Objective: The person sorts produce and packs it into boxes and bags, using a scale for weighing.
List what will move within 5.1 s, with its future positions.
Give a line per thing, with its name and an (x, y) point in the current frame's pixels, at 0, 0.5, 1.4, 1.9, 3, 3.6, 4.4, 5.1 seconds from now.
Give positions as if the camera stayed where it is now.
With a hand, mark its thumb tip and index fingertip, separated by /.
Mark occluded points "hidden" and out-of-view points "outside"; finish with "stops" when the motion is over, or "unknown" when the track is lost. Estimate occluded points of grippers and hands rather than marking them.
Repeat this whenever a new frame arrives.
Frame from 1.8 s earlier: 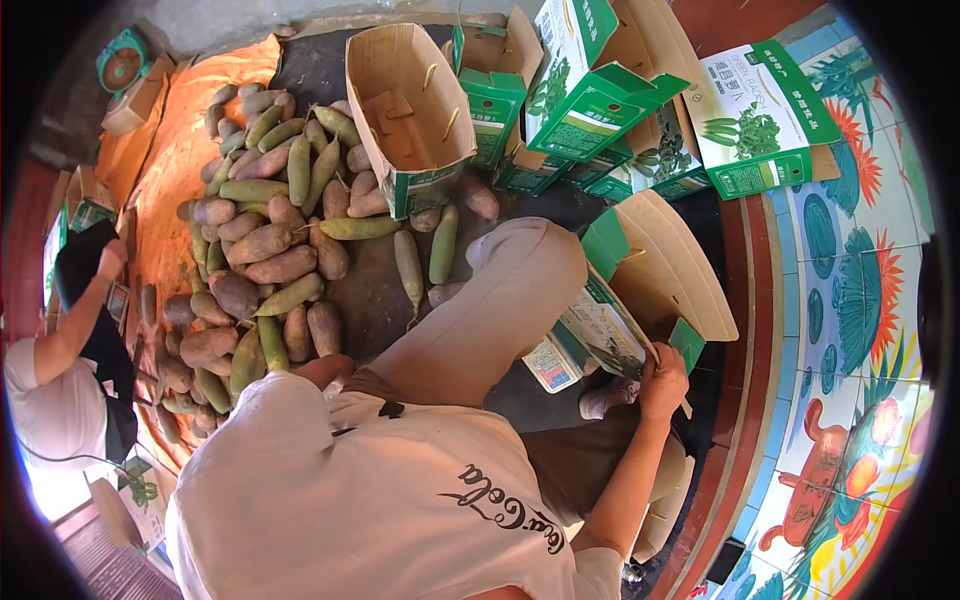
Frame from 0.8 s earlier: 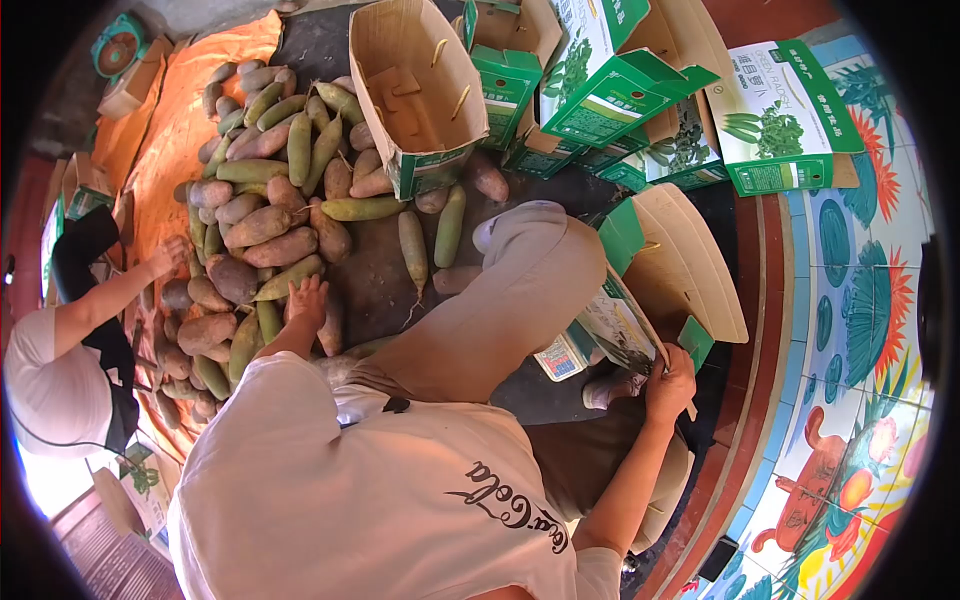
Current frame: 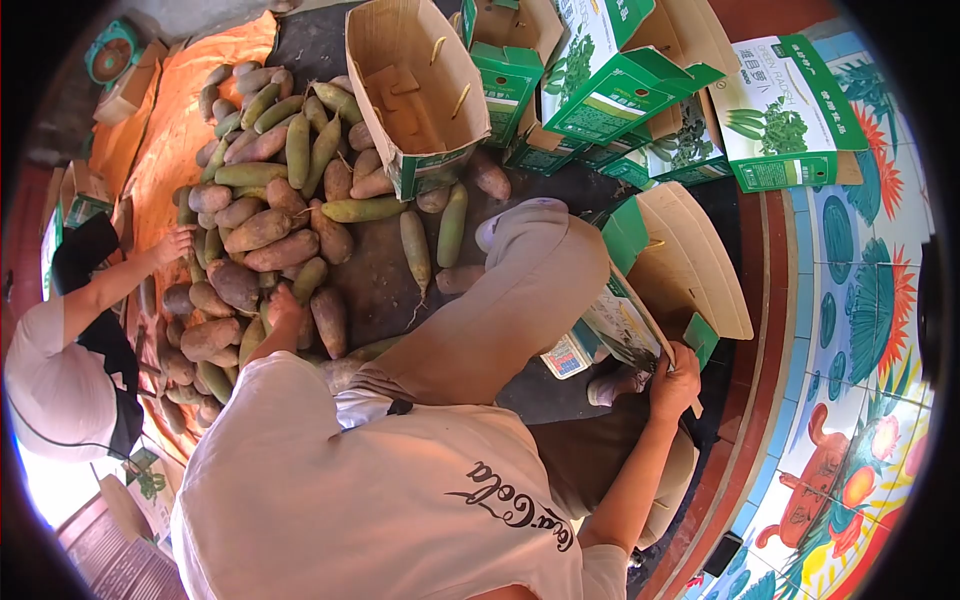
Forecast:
open green produce carton with flaps: (657, 285) (663, 288) (679, 305) (675, 301) (658, 289) (665, 289) (669, 294) (674, 308)
green radish: (306, 280) (375, 255) (663, 319) hidden hidden hidden hidden hidden
reddish-brown root vegetable: hidden hidden hidden hidden hidden (318, 356) (330, 314) (690, 245)
left hand: (297, 307)/(283, 291) (372, 272)/(371, 277) (680, 324)/(674, 306) (610, 246)/(618, 236) (331, 360)/(320, 351) (351, 364)/(350, 356) (361, 350)/(356, 316) (664, 264)/(697, 177)

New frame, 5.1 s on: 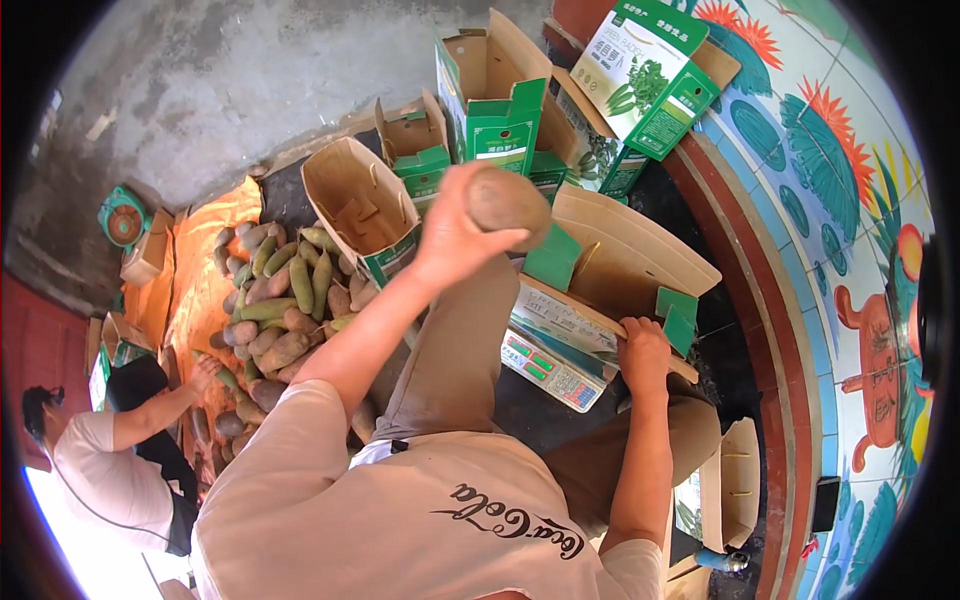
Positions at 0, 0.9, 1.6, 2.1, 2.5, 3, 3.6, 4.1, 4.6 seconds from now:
open green produce carton with flaps: (612, 282) (619, 282) (607, 278) (599, 274) (597, 274) (597, 270) (602, 269) stops
left hand: (517, 233)/(488, 162) (605, 287)/(614, 264) (382, 375)/(381, 363) (378, 449)/(380, 439) (400, 443)/(408, 430) (420, 432)/(427, 420) (427, 431)/(433, 419) (424, 428)/(428, 415) (407, 422)/(411, 407)

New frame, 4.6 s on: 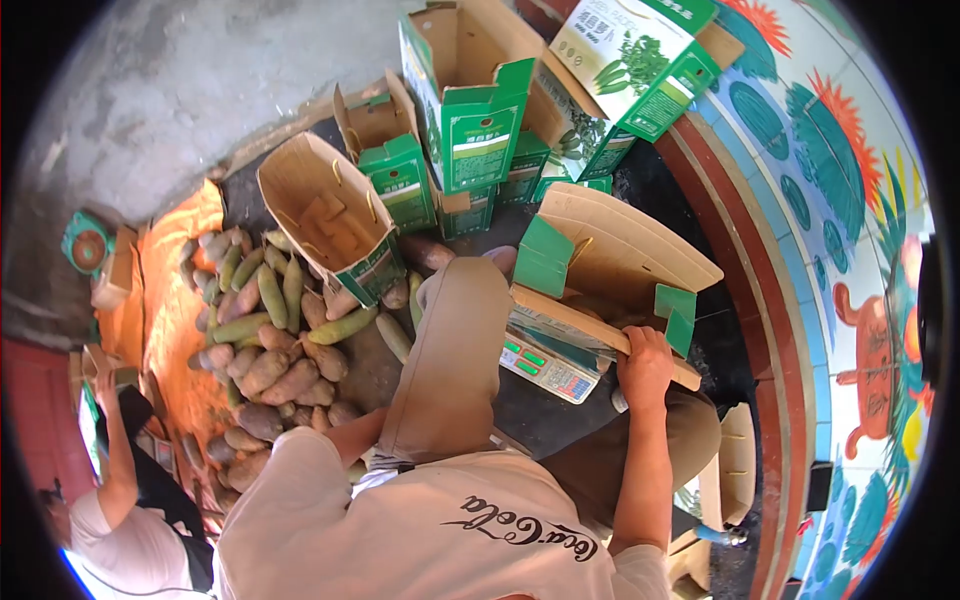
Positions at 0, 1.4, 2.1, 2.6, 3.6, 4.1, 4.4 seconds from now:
open green produce carton with flaps: (607, 279) (620, 297) (612, 292) (605, 285) (595, 276) stops
thick green radish: hidden (592, 271) (604, 302) stops
pale green radish with long root: (394, 336) (394, 336) (394, 336) (394, 336) (394, 336) (381, 343) (378, 355)
left hand: (400, 430)/(402, 414) (595, 278)/(583, 248) (468, 237)/(468, 218) (399, 359)/(395, 344) (417, 366)/(406, 339) (402, 367)/(379, 353) (405, 388)/(393, 392)

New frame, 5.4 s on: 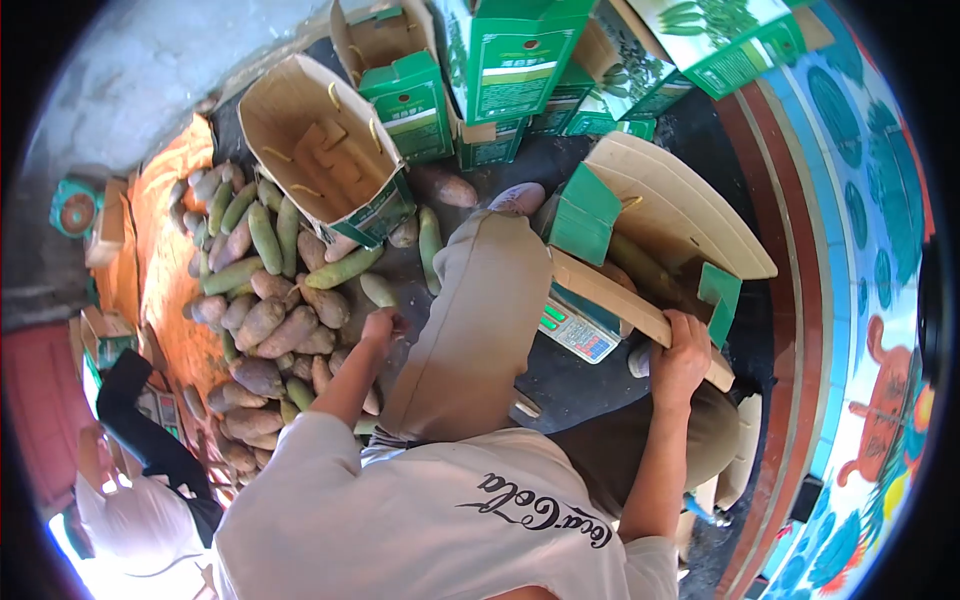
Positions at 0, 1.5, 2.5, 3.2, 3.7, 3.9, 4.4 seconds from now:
pale green radish with long root: (379, 292) (669, 284) hidden hidden hidden hidden hidden
slender green radish: (430, 247) (430, 247) (430, 247) (429, 241) (421, 270) (406, 286) (374, 279)
left hand: (397, 307)/(400, 316) (690, 289)/(682, 280) (437, 294)/(419, 277) (447, 279)/(421, 272) (429, 306)/(416, 305) (406, 313)/(414, 316) (358, 340)/(369, 312)

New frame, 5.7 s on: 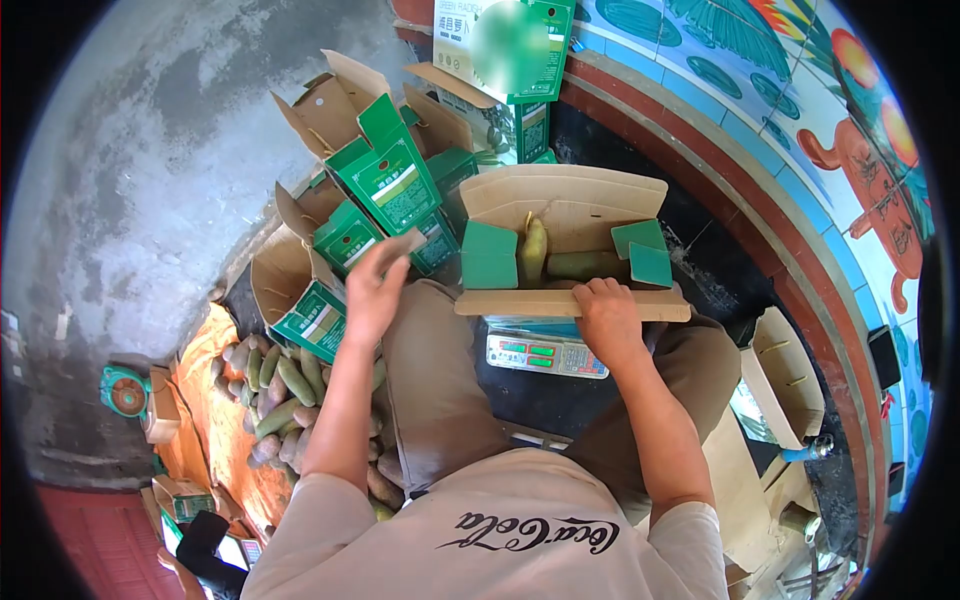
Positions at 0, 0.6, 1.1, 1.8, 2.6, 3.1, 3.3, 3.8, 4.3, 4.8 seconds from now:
brown oval root vegetable: (427, 364) (427, 364) (427, 364) (427, 364) (427, 364) (427, 364) (427, 364) (436, 358) (435, 382) (349, 313)
left hand: (404, 261)/(405, 243) (416, 422)/(418, 414) (440, 444)/(443, 436) (451, 433)/(455, 424) (456, 432)/(461, 421) (462, 433)/(467, 419) (457, 415)/(458, 395) (452, 381)/(444, 368) (454, 402)/(443, 406) (364, 335)/(352, 323)
right hand: (585, 311)/(584, 303) (587, 316)/(576, 293) (668, 279)/(674, 256) (714, 273)/(715, 269) (709, 268)/(710, 266) (710, 270)/(708, 268) (712, 272)/(711, 271) (706, 272)/(706, 272) (685, 263)/(686, 257) (646, 286)/(651, 286)

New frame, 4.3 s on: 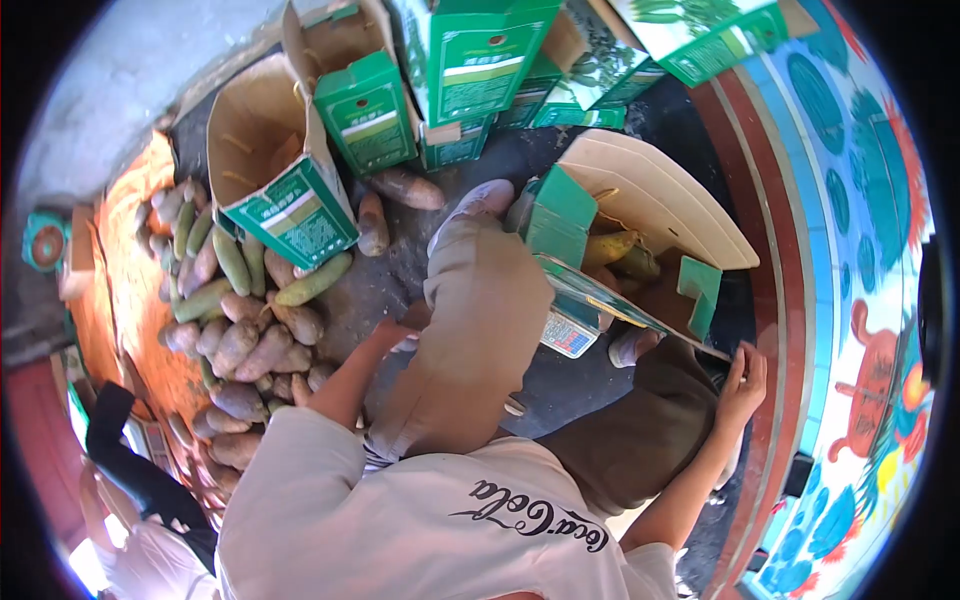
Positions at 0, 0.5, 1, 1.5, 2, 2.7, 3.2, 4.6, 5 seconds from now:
brown oval root vegetable: (414, 318) (384, 262) (679, 296) hidden hidden hidden hidden hidden hidden
reddish-brown oblong root vegetable: (322, 378) (322, 378) (322, 378) (322, 378) (322, 378) (337, 392) (342, 395) (376, 392) (380, 394)
left hand: (418, 333)/(400, 330) (377, 282)/(355, 247) (649, 293)/(672, 236) (647, 284)/(671, 243) (347, 301)/(336, 284) (344, 391)/(335, 374) (344, 391)/(326, 365) (372, 377)/(366, 350) (380, 379)/(368, 349)
right hand: (743, 353)/(744, 346) (712, 362)/(714, 363) (712, 367)/(713, 366) (713, 364)/(714, 365) (715, 359)/(718, 359) (721, 355)/(722, 354) stops

